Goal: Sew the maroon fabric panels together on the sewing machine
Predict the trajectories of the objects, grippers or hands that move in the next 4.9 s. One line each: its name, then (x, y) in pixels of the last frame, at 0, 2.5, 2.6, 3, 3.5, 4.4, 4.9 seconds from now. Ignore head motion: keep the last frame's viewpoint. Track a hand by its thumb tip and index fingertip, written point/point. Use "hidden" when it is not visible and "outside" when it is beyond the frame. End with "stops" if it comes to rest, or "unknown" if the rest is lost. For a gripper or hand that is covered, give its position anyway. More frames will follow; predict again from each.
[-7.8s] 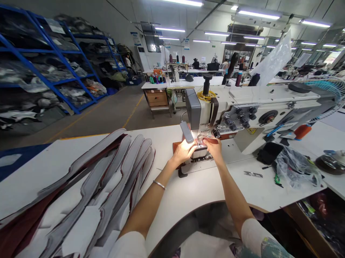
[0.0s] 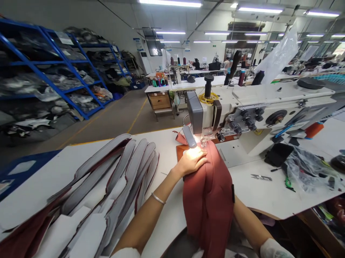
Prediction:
maroon fabric panel with grey lining: (209, 190) (214, 169) (214, 167) (214, 160) (212, 153) (204, 145) (192, 141)
left hand: (208, 159)/(208, 155) (209, 162)/(209, 156) (209, 163)/(209, 157) (209, 162)/(209, 156) (207, 160)/(209, 156) (203, 156)/(206, 151) (202, 150)/(201, 151)

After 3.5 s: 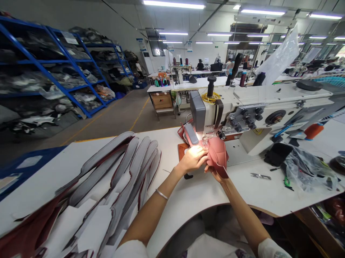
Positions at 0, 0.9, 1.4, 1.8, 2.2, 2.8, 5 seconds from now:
maroon fabric panel with grey lining: (212, 150) (205, 142) (194, 139) (190, 137) (188, 134) (191, 133) (215, 146)
maroon fabric panel with grey lining: hidden hidden hidden hidden hidden (122, 198) (200, 216)
left hand: (208, 158)/(209, 154) (204, 154)/(207, 149) (203, 148)/(201, 149) (203, 147)/(201, 149) (194, 139)/(194, 142) (145, 151)/(143, 150) (195, 160)/(197, 166)
right hand: (212, 159)/(206, 162) (209, 146)/(209, 154) (209, 143)/(211, 145) (209, 143)/(210, 142) (209, 142)/(211, 143) (209, 140)/(211, 143) (213, 196)/(211, 195)

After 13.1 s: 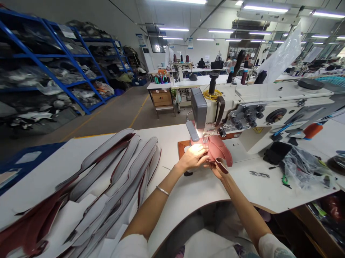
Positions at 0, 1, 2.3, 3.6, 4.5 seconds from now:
maroon fabric panel with grey lining: (215, 149) (211, 142) (194, 134) stops
maroon fabric panel with grey lining: hidden hidden hidden (191, 195) (200, 203)
left hand: (208, 157)/(209, 152) (201, 147)/(203, 145) unknown

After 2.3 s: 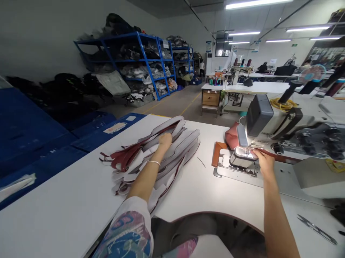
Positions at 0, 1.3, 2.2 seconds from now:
maroon fabric panel with grey lining: hidden (218, 193) (224, 206)
right hand: (253, 149)/(254, 150) (231, 194)/(243, 171) (259, 184)/(252, 179)

